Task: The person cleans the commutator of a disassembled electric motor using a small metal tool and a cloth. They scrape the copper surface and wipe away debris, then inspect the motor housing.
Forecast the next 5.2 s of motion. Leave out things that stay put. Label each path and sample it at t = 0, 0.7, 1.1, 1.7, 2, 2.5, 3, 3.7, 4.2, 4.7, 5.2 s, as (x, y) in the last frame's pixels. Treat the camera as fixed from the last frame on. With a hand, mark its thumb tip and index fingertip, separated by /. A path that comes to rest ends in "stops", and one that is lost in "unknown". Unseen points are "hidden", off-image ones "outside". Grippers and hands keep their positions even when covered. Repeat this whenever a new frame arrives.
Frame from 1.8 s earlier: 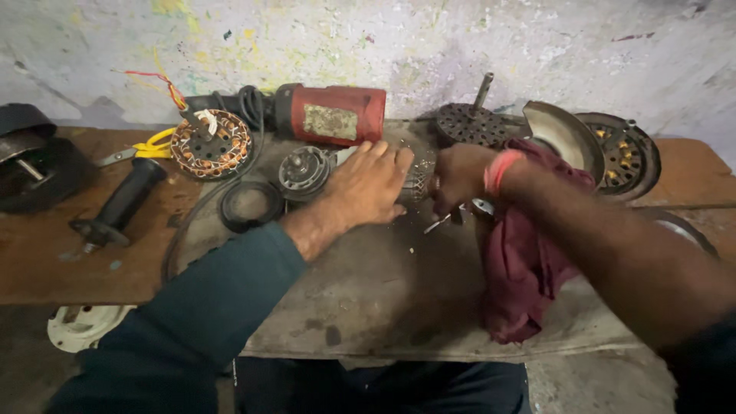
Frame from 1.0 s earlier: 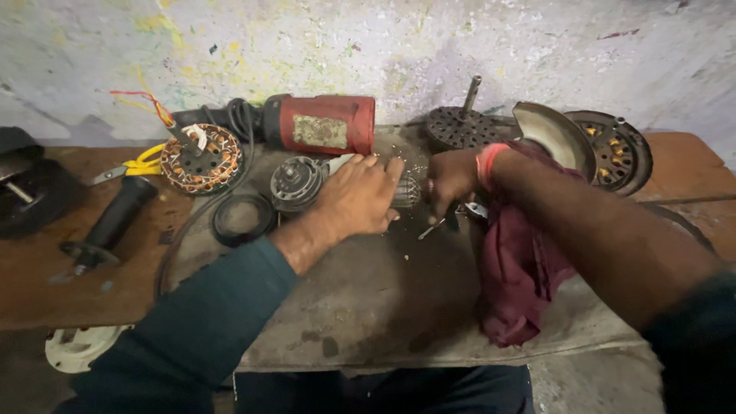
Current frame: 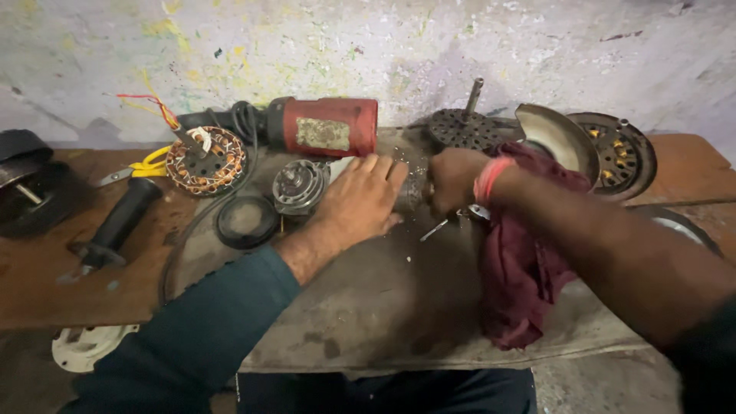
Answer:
left hand: (397, 222)/(396, 175) (395, 222)/(395, 174) (394, 219)/(393, 170) (400, 224)/(401, 154) (394, 221)/(392, 174) (405, 227)/(403, 164) (396, 211)/(393, 174) (392, 211)/(391, 177) (398, 221)/(396, 158) (387, 201)/(387, 174) (387, 203)/(387, 176)
right hand: (437, 213)/(434, 201) (429, 221)/(434, 211) (437, 191)/(440, 173) (435, 192)/(441, 176) (436, 195)/(441, 180) (440, 193)/(444, 177) (438, 220)/(448, 208) (434, 194)/(438, 180) (437, 184)/(440, 166) (425, 214)/(434, 207) (472, 141)/(506, 103)

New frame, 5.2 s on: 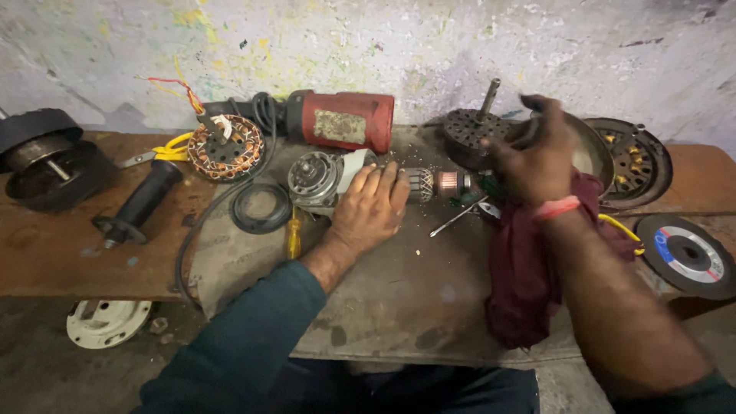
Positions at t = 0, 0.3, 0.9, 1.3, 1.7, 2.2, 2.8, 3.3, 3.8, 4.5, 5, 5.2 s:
maroon cloth: (529, 262) (529, 262) (550, 229) (504, 266) (510, 239) (505, 259) (497, 261) (488, 242) (518, 249) (518, 247) (505, 240) (529, 243)
right hand: (488, 141)/(525, 104) (478, 145)/(542, 80) (648, 142)/(643, 146) (491, 202)/(503, 180) (563, 151)/(559, 163) (451, 200)/(449, 185) (455, 161)/(453, 161) (534, 163)/(541, 150) (459, 221)/(456, 204) (477, 184)/(464, 185) (515, 186)/(524, 165) (467, 202)/(469, 189)

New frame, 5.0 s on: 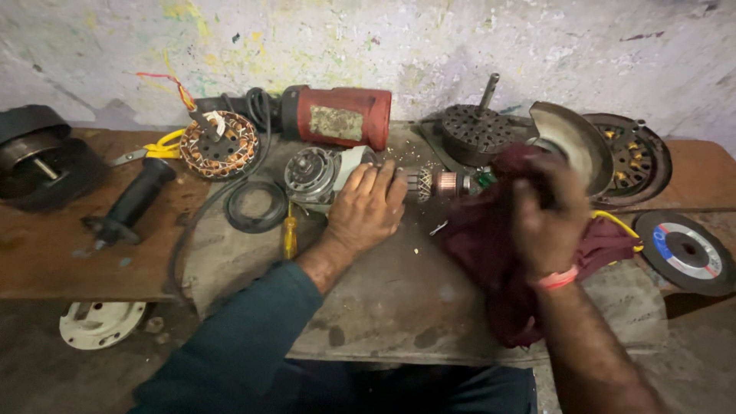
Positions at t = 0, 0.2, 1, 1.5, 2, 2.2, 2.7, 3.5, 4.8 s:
grey grinder gear head with armature: (363, 179) (364, 178) (364, 179) (365, 179) (363, 179) (360, 180) (361, 181) (363, 177) (356, 157)
maroon cloth: (512, 241) (532, 246) (517, 242) (545, 249) (543, 250) (542, 248) (537, 252) (514, 255) (537, 253)
left hand: (399, 200)/(401, 169) (400, 200)/(403, 169) (399, 207)/(401, 172) (400, 204)/(401, 171) (397, 199)/(401, 169) (396, 202)/(400, 172) (393, 201)/(399, 172) (400, 200)/(401, 169) (388, 182)/(392, 127)
right hand: (516, 183)/(526, 162) (467, 199)/(469, 186) (498, 177)/(502, 164) (466, 208)/(473, 199) (444, 216)/(450, 191) (452, 209)/(445, 193) (448, 214)/(444, 195) (477, 168)/(466, 194) (486, 183)/(503, 199)

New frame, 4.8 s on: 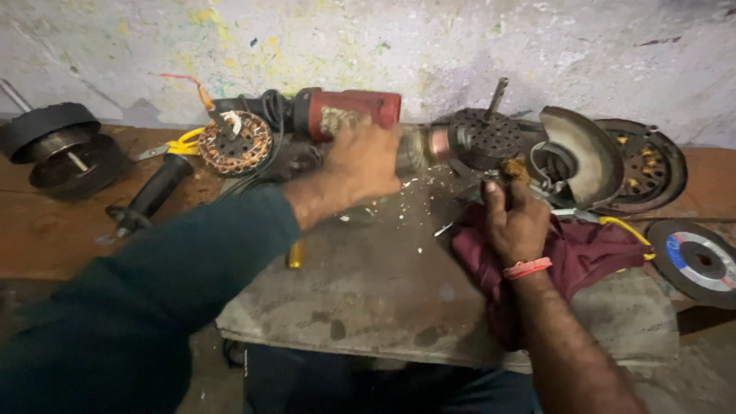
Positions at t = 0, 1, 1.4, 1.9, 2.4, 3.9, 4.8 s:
grey grinder gear head with armature: (359, 155) (219, 176) (203, 191) (209, 192) (206, 197) (200, 195) (200, 195)
black grinder side handle: (153, 193) (153, 193) (153, 193) (122, 188) (144, 186) stops
left hand: (393, 180)/(397, 127) (267, 195)/(248, 157) (242, 208)/(230, 168) (244, 195)/(243, 167) (256, 224)/(257, 163) (326, 188)/(305, 125) (405, 103)/(399, 93)

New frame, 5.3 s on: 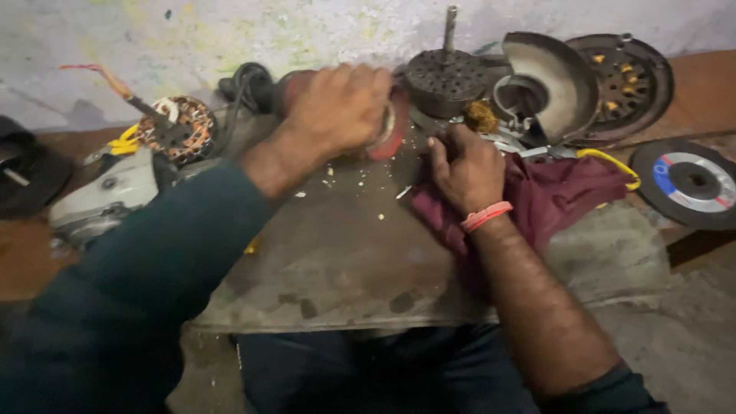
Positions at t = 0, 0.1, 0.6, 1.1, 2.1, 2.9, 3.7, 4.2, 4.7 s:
red motor housing: (343, 109) (341, 115) (333, 129) (324, 132) (346, 108) (343, 102) (358, 119) (360, 120) (355, 126)
left hand: (376, 103)/(375, 85) (366, 109)/(364, 90) (349, 156)/(304, 93) (346, 161)/(305, 99) (355, 127)/(295, 82) (354, 125)/(283, 82) (349, 148)/(318, 88) (376, 159)/(331, 89) (364, 166)/(328, 97)
right hand: (431, 140)/(449, 144) (437, 141)/(449, 142) (430, 149)/(442, 144) (372, 150)/(363, 96) (382, 72)/(391, 65) (398, 91)/(370, 83) (414, 80)/(376, 79) (410, 82)/(371, 80) (474, 102)/(489, 101)

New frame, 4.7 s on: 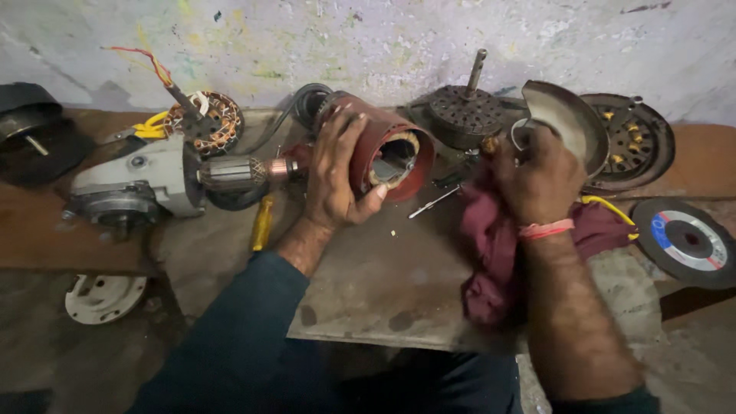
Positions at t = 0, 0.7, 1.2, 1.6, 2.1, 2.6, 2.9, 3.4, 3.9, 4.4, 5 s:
maroon cloth: (512, 241) (526, 238) (519, 223) stops
thin metal scraping tool: hidden (452, 171) (491, 160) (470, 177) (419, 186) (427, 179) (423, 186) (408, 184) (406, 181) (423, 187) (431, 178)
left hand: (384, 187)/(360, 117) (382, 190)/(353, 119) (384, 191)/(356, 122) (380, 195)/(351, 123) stops
right hand: (495, 141)/(508, 142) (452, 206)/(442, 201) (496, 159)/(503, 143) (493, 177)/(506, 167) (414, 184)/(417, 176) (424, 175)/(412, 171) (416, 179)/(406, 173) (408, 185)/(408, 180) (405, 180)/(401, 171) (410, 178)/(407, 168) (414, 170)/(413, 165)

